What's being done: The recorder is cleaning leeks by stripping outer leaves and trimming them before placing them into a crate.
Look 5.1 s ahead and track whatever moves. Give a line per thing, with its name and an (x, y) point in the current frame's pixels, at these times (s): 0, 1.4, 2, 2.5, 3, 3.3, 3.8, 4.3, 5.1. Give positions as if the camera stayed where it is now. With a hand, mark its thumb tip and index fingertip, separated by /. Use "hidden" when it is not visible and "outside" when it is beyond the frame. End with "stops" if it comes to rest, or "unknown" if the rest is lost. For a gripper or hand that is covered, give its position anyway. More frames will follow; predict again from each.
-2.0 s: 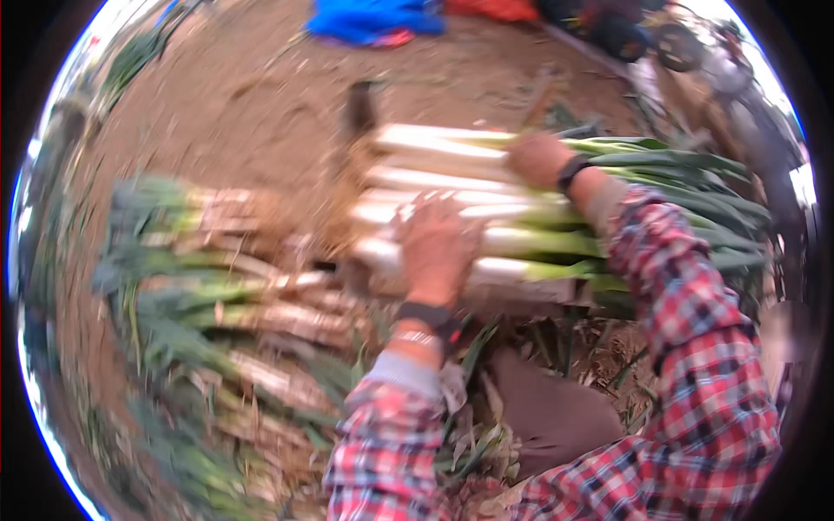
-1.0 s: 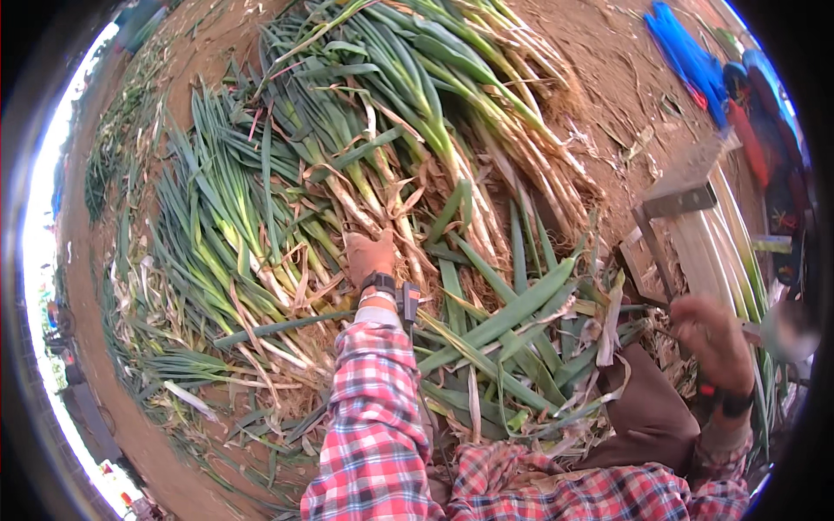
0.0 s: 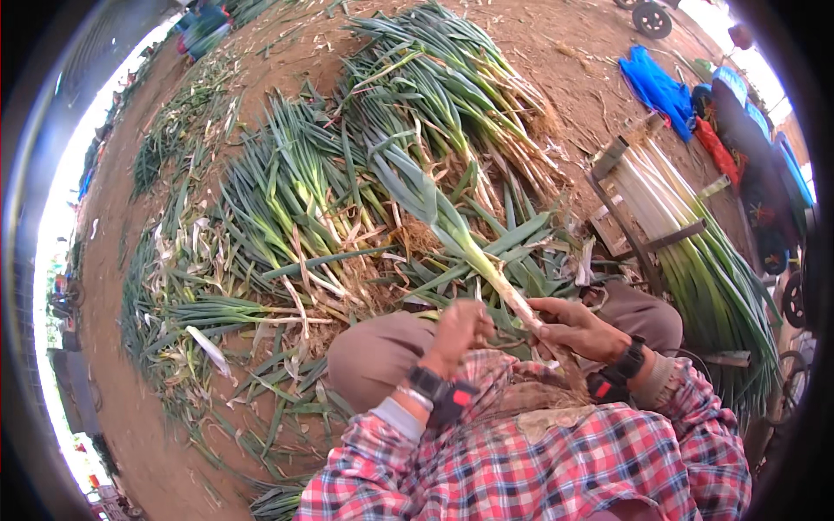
leek with dirty stalk: (459, 237) (430, 132) stops
long leek with green leaves: hidden (362, 229) (399, 204) (453, 205) (432, 188) (485, 189) (476, 194) (420, 218) (359, 246)
left hand: (482, 303)/(490, 313) (382, 258)/(374, 261) (428, 262)/(428, 269) (442, 211)/(451, 193) (459, 153)/(466, 124) (508, 185)/(504, 152) (519, 226)/(509, 202) (431, 216)/(429, 178) (254, 170)/(256, 152)
right hand: (540, 332)/(521, 310) (492, 247)/(490, 244) (445, 254)/(434, 244) (504, 294)/(488, 263) (578, 327)/(586, 317) (546, 295)/(575, 248) (533, 286)/(546, 268) (585, 317)/(586, 307) (556, 332)/(567, 296)

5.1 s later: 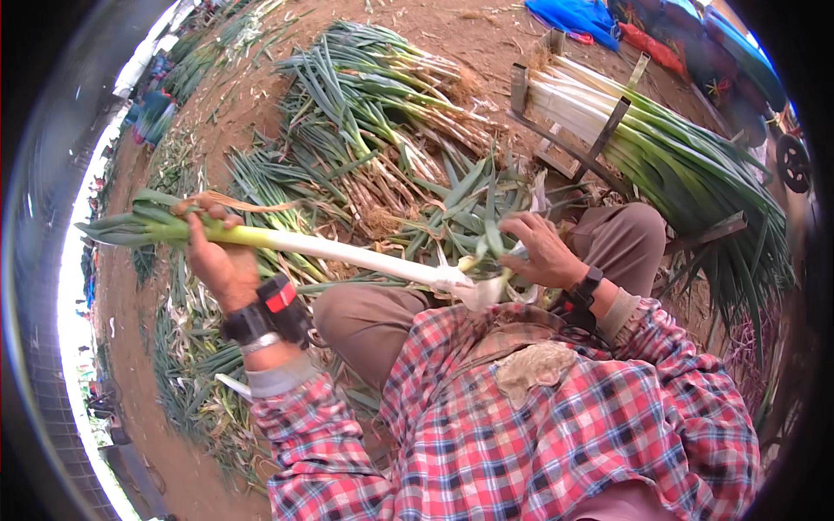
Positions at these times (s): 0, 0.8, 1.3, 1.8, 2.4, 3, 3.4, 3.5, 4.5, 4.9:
long leek with green leaves: (274, 240) (278, 272) (248, 256) (309, 251) (393, 181) (586, 41) hidden hidden (653, 121) (647, 107)
left hand: (192, 214)/(191, 203) (205, 239)/(220, 238) (184, 243)/(209, 216) (265, 222)/(296, 202) (299, 179)/(319, 162) (466, 147)/(445, 90) (619, 32)/outside (601, 40)/outside (492, 192)/(493, 171) (511, 192)/(513, 169)
right hand: (506, 264)/(502, 226) (462, 349)/(472, 346) (506, 255)/(495, 221) (435, 89)/(417, 83) (482, 217)/(440, 166) unknown

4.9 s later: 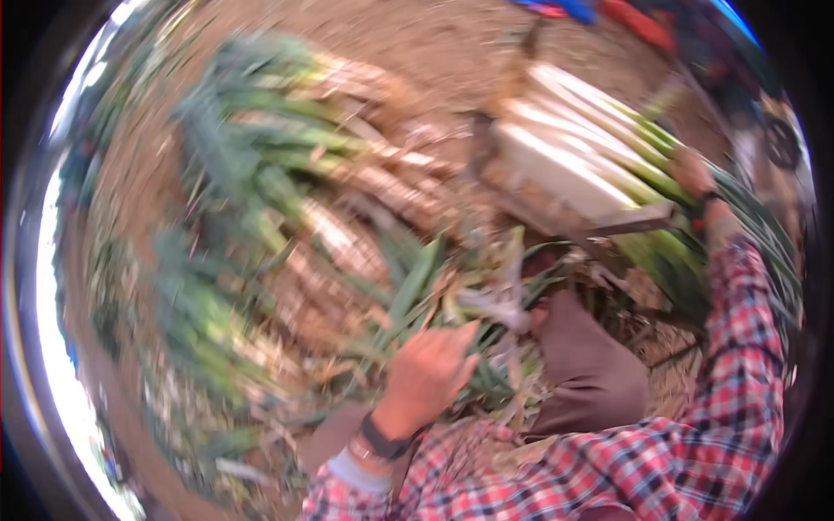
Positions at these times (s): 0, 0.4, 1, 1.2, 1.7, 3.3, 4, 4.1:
long leek with green leaves: (639, 126) (589, 126) hidden hidden hidden hidden hidden hidden
thick leek with broad leaves: hidden (217, 349) (276, 315) (262, 317) (245, 359) (324, 505) (205, 502) (210, 503)
left hand: (471, 359)/(472, 328) (415, 416)/(416, 381) (303, 326)/(304, 333) (291, 323)/(303, 328) (297, 365)/(308, 366) (446, 514)/(440, 507) outside/(167, 510) outside/(165, 514)
right hand: (669, 163)/(671, 164) (695, 153)/(694, 164) (500, 262)/(499, 253) (492, 261)/(493, 252) (399, 326)/(405, 317) (444, 458)/(447, 454) (503, 404)/(503, 390) (517, 395)/(516, 381)

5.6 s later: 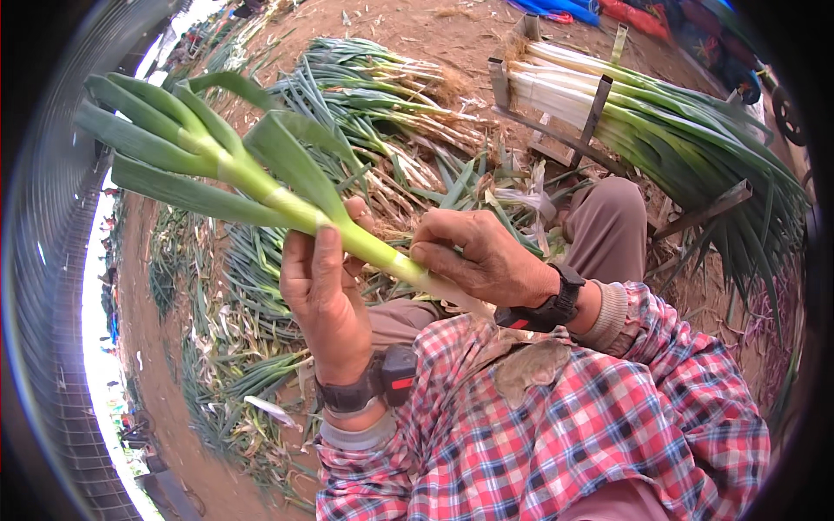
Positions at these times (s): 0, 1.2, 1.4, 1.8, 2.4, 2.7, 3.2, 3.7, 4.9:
thick leek with broad leaves: (326, 228) (330, 234) (337, 234) (345, 232) (356, 230) (343, 231) (333, 247) (331, 255) (313, 263)
left hand: (320, 226)/(322, 197) (298, 232)/(315, 188) (303, 230)/(323, 184) (310, 231)/(335, 178) (320, 225)/(350, 176) (298, 221)/(347, 169) (290, 228)/(339, 218) (253, 222)/(301, 202) (246, 244)/(276, 213)
right hand: (420, 254)/(426, 251) (403, 271)/(406, 253) (401, 272)/(398, 273) (429, 276)/(408, 275) (433, 251)/(434, 260) (440, 234)/(441, 251) (404, 269)/(407, 272) (482, 252)/(484, 251) (451, 245)/(456, 257)

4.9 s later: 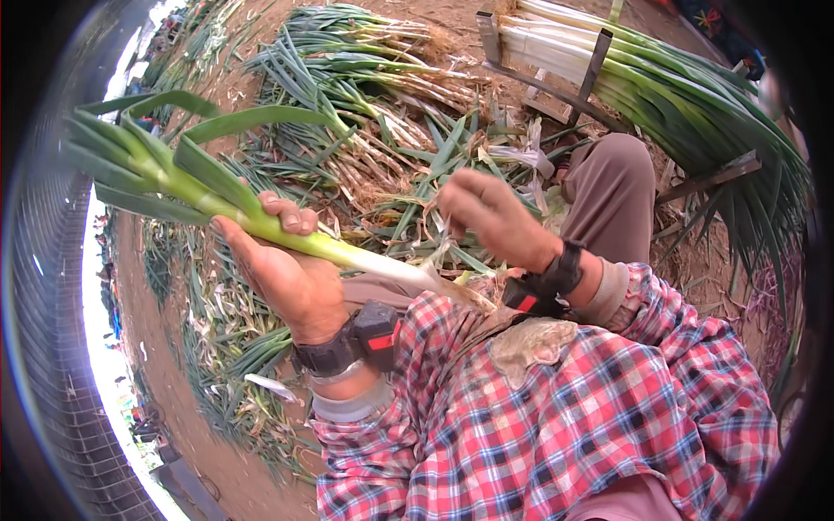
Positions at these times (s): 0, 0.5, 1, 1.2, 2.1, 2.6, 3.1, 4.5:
thick leek with broad leaves: (287, 234) (270, 251) (209, 283) (201, 274) (182, 294) (173, 305) (192, 330) (245, 338)
left hand: (214, 221)/(244, 185) (186, 226)/(206, 197) (133, 299)/(150, 271) (125, 299)/(136, 269) (131, 304)/(143, 279) (131, 313)/(138, 292) (146, 335)/(140, 300) (163, 367)/(161, 348)
right hand: (439, 205)/(446, 218) (416, 277)/(431, 266) (469, 254)/(457, 218) (397, 281)/(370, 236) (478, 269)/(467, 266) (373, 257)/(339, 227) (351, 293)/(331, 277) (496, 220)/(489, 203)

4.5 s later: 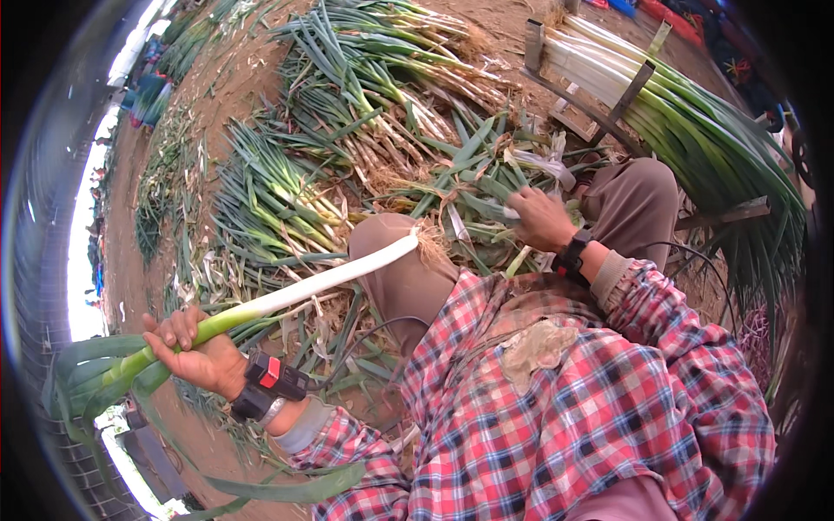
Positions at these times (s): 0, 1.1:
thick leek with broad leaves: (241, 314) (548, 4)
left hand: (146, 336)/(146, 314) (481, 146)/(440, 102)
right hand: (513, 225)/(508, 207) (527, 2)/outside

